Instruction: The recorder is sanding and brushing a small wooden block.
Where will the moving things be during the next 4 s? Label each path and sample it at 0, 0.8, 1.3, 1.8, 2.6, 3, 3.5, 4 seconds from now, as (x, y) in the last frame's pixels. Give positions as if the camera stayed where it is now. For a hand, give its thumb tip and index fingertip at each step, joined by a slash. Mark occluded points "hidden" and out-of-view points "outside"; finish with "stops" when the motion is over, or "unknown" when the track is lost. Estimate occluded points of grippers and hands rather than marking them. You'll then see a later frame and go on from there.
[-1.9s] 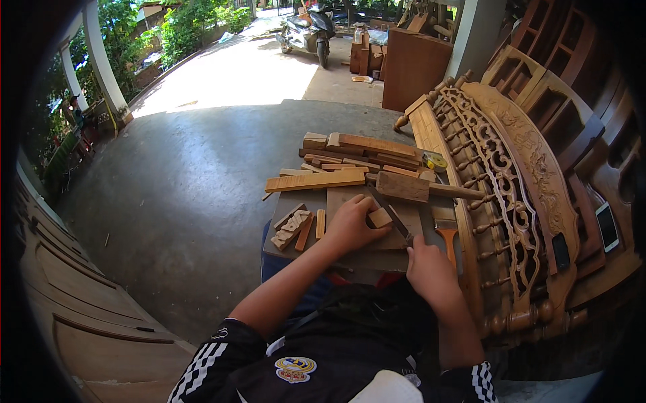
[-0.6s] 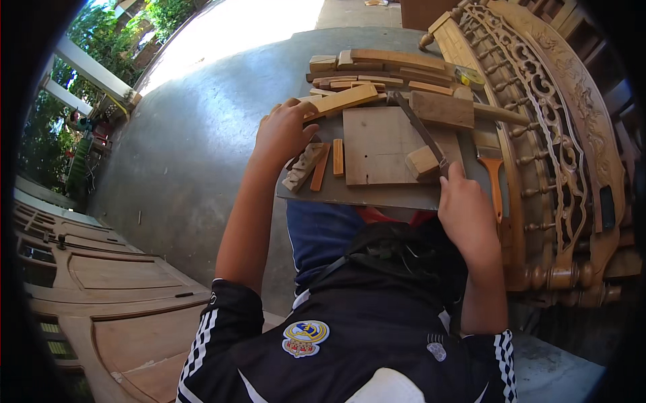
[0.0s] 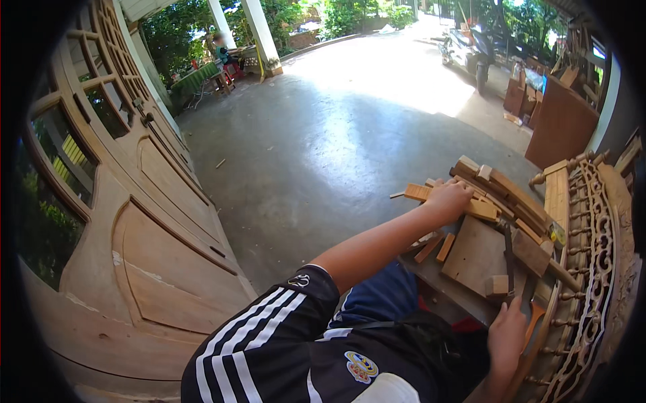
small wooden block: (497, 286) (497, 286) (497, 286) (497, 286) (496, 273) (491, 271) stops
metal file with brown handle: (510, 268) (513, 266) (513, 268) (513, 268) (506, 259) (503, 255) (504, 252) (503, 250)
yellow wooden plank: (454, 200) (468, 199) stops
left hand: (460, 206)/(465, 197) (476, 213)/(478, 209) (484, 221)/(493, 209) (481, 234)/(494, 212) (495, 286)/(497, 264) (493, 282)/(491, 268) stops
right hand: (506, 305)/(512, 305) (506, 307)/(512, 306) (506, 305)/(510, 308) (505, 306)/(509, 308) (501, 296)/(507, 296) (497, 293)/(502, 293) stops

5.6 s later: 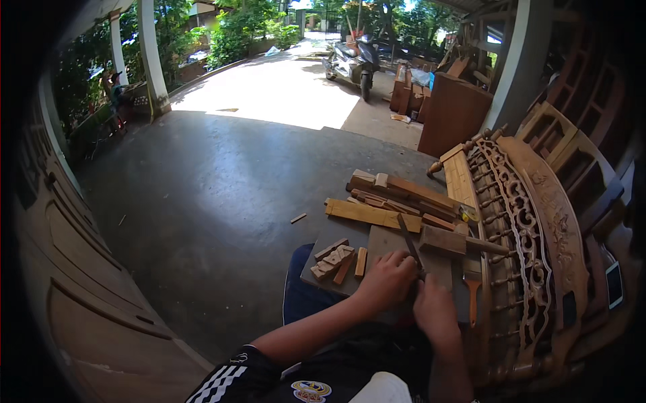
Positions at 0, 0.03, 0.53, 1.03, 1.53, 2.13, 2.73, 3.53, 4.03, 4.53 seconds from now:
small wooden block: hidden hidden hidden (404, 270) (403, 263) (400, 256) stops
metal file with brown handle: (412, 248) (410, 248) (411, 249) (414, 252) (412, 251) (423, 271) (417, 256) (419, 264) (416, 258) (425, 278)
left hand: (413, 281)/(415, 269) (412, 280)/(414, 269) (408, 278)/(411, 264) (406, 277)/(408, 264) (406, 273)/(408, 260) (405, 269)/(401, 248) stops
right hand: (420, 287)/(426, 284) (420, 287)/(426, 284) (418, 295)/(423, 273) (419, 310)/(426, 279) (420, 306)/(424, 276) (435, 325)/(437, 293) (426, 311)/(428, 280) (429, 314)/(426, 285) (424, 306)/(424, 277) (437, 327)/(437, 297)

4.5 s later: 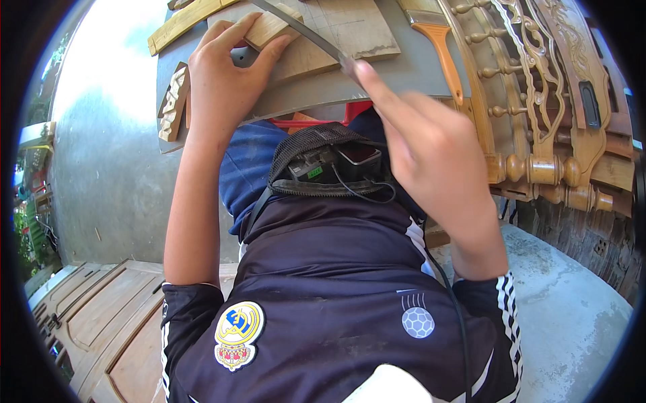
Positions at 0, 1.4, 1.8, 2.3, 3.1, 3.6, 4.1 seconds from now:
metal file with brown handle: (318, 40) (315, 36) (314, 32) (353, 52) (286, 13) (304, 23) (336, 44)
right hand: (393, 123)/(361, 67) (387, 110)/(352, 59) (387, 98)/(353, 49) (431, 126)/(400, 81) (358, 63)/(322, 23) (365, 70)/(328, 28) (405, 114)/(375, 66)

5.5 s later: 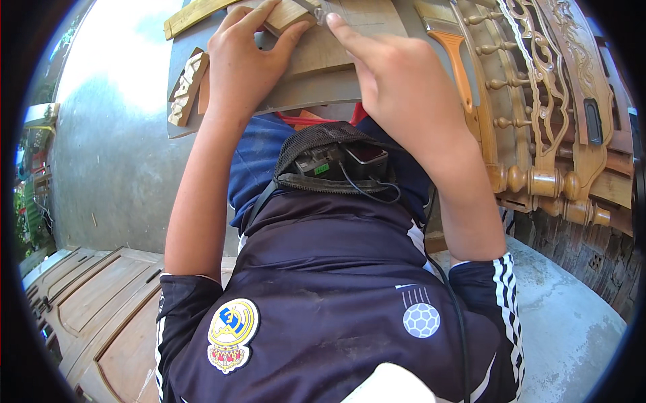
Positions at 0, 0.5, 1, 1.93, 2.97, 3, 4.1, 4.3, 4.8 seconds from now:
metal file with brown handle: (308, 6) (299, 0) (307, 7) (363, 47) (351, 33) (362, 42) (298, 1) (357, 47) (308, 5)
left hand: (299, 24)/(270, 2) (304, 25)/(279, 2) (304, 27)/(279, 3) (304, 28)/(278, 5) (303, 25)/(279, 2) stops
right hand: (370, 63)/(338, 25) (376, 63)/(340, 20) (380, 67)/(359, 31) (425, 122)/(406, 79) (409, 100)/(385, 55) (421, 118)/(400, 72) (372, 74)/(343, 32) (422, 131)/(400, 81) (376, 82)/(348, 37)

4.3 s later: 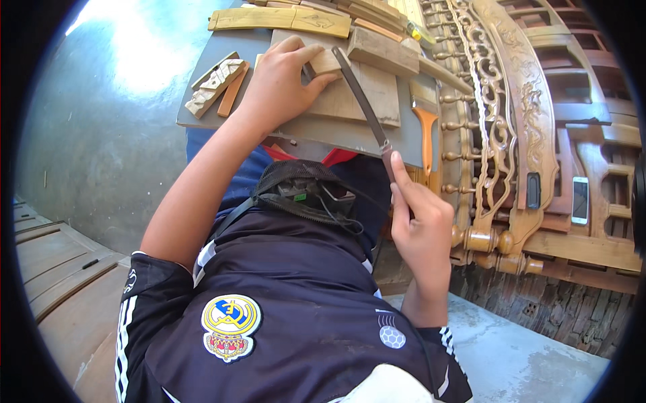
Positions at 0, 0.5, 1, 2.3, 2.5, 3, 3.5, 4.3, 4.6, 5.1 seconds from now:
metal file with brown handle: (367, 109) (343, 62) (334, 46) (332, 40) (366, 95) (338, 50) (333, 41) (353, 71) (352, 63) (338, 47)
right hand: (394, 181)/(392, 142) (368, 137)/(362, 98) (361, 117)/(356, 79) (356, 115)/(350, 77) (395, 167)/(391, 129) (366, 127)/(360, 88) (363, 113)/(354, 77) (376, 138)/(365, 101) (374, 133)/(368, 94) (359, 120)/(356, 84)

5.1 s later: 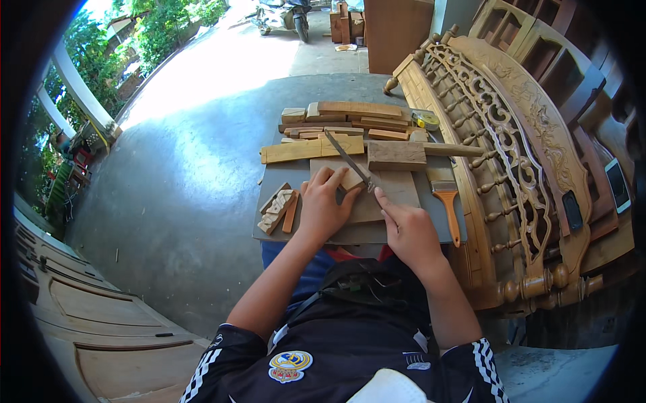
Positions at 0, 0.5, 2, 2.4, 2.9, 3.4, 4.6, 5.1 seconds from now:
small wooden block: (352, 177) (351, 186) (365, 189) (366, 190) (354, 180) (362, 185) (309, 167) (292, 168)
metal file with brown handle: (354, 167) (367, 173) (429, 208) (422, 207) stops
orange-handled paintbrush: (445, 195) (445, 195) (445, 195) (446, 196) (444, 196) (488, 189) (397, 216) (386, 222)
left hand: (356, 192)/(346, 171) (354, 197)/(343, 176) (366, 202)/(359, 178) (367, 204)/(360, 180) (355, 194)/(350, 170) (355, 198)/(353, 181) (314, 174)/(298, 162) (292, 179)/(277, 166)
right hand: (388, 218)/(377, 191) (386, 227)/(382, 197) (436, 244)/(439, 229) (442, 237)/(444, 227) (463, 222)/(471, 216) (492, 228)/(493, 225) (434, 217)/(427, 219) (417, 233)/(415, 224)

